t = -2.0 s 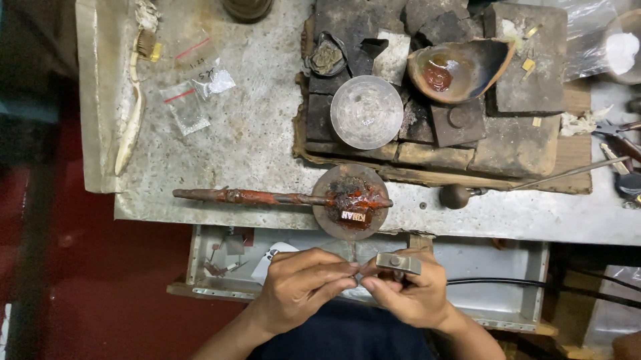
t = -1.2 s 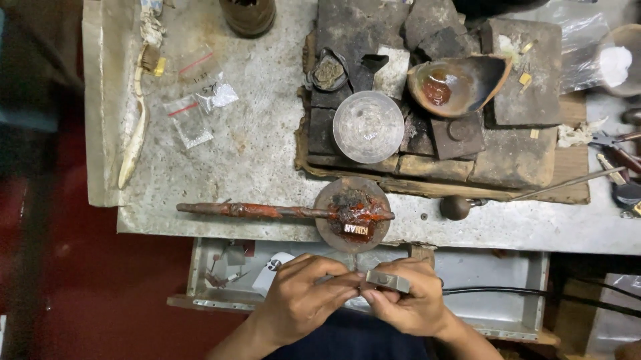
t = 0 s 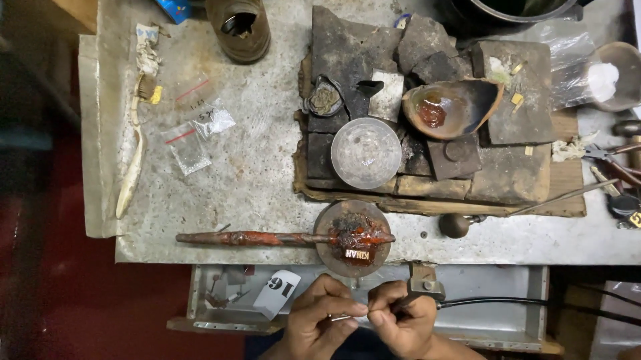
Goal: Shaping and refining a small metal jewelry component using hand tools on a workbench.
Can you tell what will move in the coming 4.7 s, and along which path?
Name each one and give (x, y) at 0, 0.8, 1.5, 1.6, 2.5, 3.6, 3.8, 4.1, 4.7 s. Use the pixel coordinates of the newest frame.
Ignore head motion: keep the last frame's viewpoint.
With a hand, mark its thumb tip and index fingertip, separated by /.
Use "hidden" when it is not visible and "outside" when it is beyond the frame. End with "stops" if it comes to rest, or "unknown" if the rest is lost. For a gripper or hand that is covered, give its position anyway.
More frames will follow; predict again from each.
small hammer with black handle: (413, 297) (479, 280) (470, 285) (467, 283) (434, 218) (432, 182) (430, 193) (436, 215) (437, 167)
small steel punch: (348, 317) (335, 228) (333, 229) (333, 229) (334, 233) (335, 226) stops
left hand: (354, 322)/(362, 307) (360, 232)/(352, 237) (360, 233)/(358, 240) (360, 233)/(354, 240) (361, 238)/(347, 247) (361, 227)/(359, 237) (360, 228)/(360, 228) (364, 239)/(336, 254) (359, 227)/(351, 241)
right hand: (375, 314)/(373, 311) (439, 281)/(437, 277) (434, 282)/(433, 277) (434, 281)/(433, 274) (465, 245)/(433, 202) (458, 195)/(434, 170) (458, 208)/(436, 181) (465, 235)/(441, 202) (464, 180)/(446, 159)

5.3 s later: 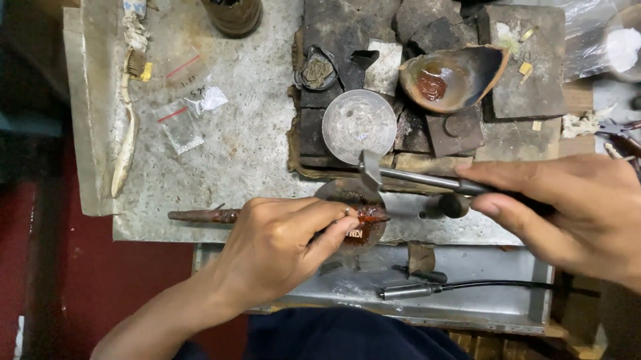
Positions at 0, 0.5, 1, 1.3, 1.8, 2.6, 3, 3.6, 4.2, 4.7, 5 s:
small hammer with black handle: (457, 185) (509, 215) (510, 212) (510, 208) (517, 198) (519, 199) (519, 199) (546, 197) (537, 218) (520, 219) (518, 218)
small steel punch: (347, 213) hidden hidden hidden (335, 230) (340, 229) (335, 227) (240, 271) (209, 255) hidden hidden
left hand: (353, 222)/(348, 216) (338, 264)/(338, 251) (358, 266)/(351, 253) (356, 274)/(348, 261) (343, 237)/(342, 227) (347, 238)/(343, 226) (341, 232)/(341, 222) (242, 282)/(267, 277) (195, 261)/(215, 255) (189, 278)/(194, 287) (247, 251)/(213, 230)
right hand: (483, 209)/(463, 169) (520, 224)/(519, 211) (521, 219)/(519, 206) (519, 217)/(520, 204) (528, 213)/(527, 200) (524, 212)/(527, 199) (524, 213)/(527, 201) (550, 216)/(541, 202) (516, 236)/(513, 225) (504, 241)/(498, 229) (503, 240)/(497, 228)

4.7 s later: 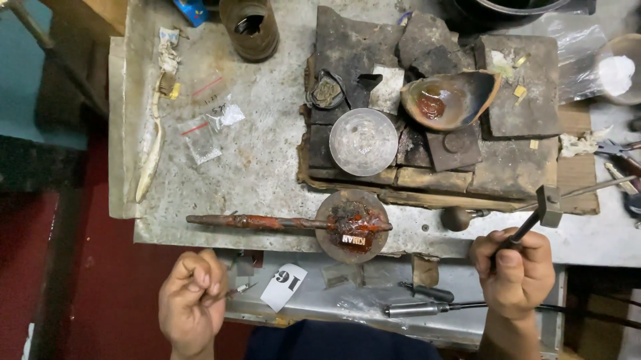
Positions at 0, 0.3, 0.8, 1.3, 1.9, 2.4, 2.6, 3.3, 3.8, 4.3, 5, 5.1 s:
thin metal pin tool: (232, 214) (232, 214) (279, 149) (332, 76) (342, 231) (344, 231) (344, 231) (339, 228) stops
left hand: (201, 277)/(205, 287) (256, 257)/(226, 235) (235, 268)/(250, 250) (329, 80)/(328, 69) (344, 239)/(347, 227) (347, 237)/(348, 226) stops

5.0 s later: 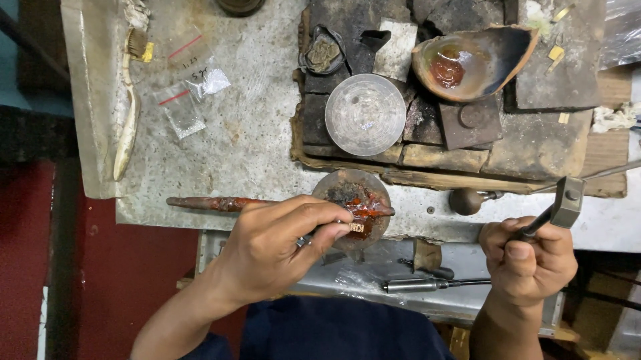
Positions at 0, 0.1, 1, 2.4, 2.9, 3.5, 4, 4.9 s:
right hand: (516, 240)/(515, 230) (517, 240)/(519, 230) (516, 241)/(514, 228) (517, 242)/(524, 233) (517, 241)/(530, 232) (517, 242)/(524, 231) stops

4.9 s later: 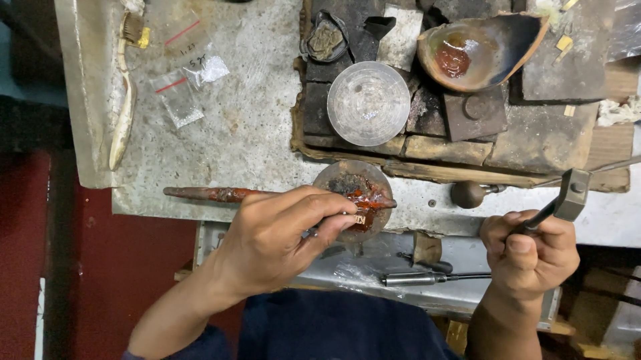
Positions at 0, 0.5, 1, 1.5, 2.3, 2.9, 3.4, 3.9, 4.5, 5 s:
small hammer with black handle: (541, 216) (514, 233) (501, 235) (494, 233) stops
small steel punch: (311, 232) (323, 228) (326, 226) (322, 228) (317, 231) stops
right hand: (517, 234)/(522, 225) (505, 243)/(519, 223) (495, 246)/(507, 221) (489, 244)/(496, 222) stops

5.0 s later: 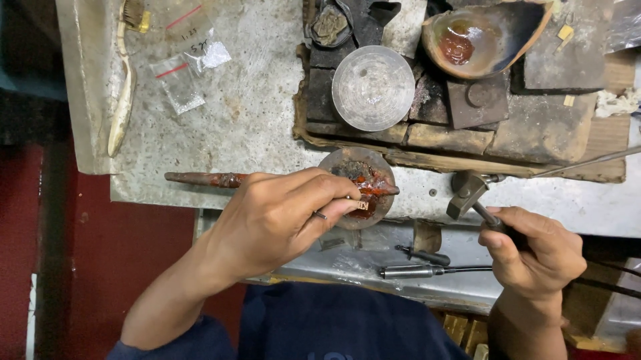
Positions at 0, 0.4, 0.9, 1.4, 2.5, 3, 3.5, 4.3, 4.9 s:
small hammer with black handle: (493, 221) (492, 220) (490, 221) (492, 221) (488, 227) (490, 228) (481, 227) (481, 213) (468, 199)
graver with round wooden handle: (464, 182) (464, 182) (464, 182) (464, 182) (464, 182) (464, 182) (464, 182) (464, 182) (486, 181)
right hand: (488, 232)/(499, 210) (486, 231)/(496, 210) (485, 233)/(496, 209) (487, 232)/(496, 211) (488, 236)/(495, 206) (488, 235)/(498, 210) (482, 237)/(491, 207) (484, 221)/(491, 201) (493, 200)/(489, 149)

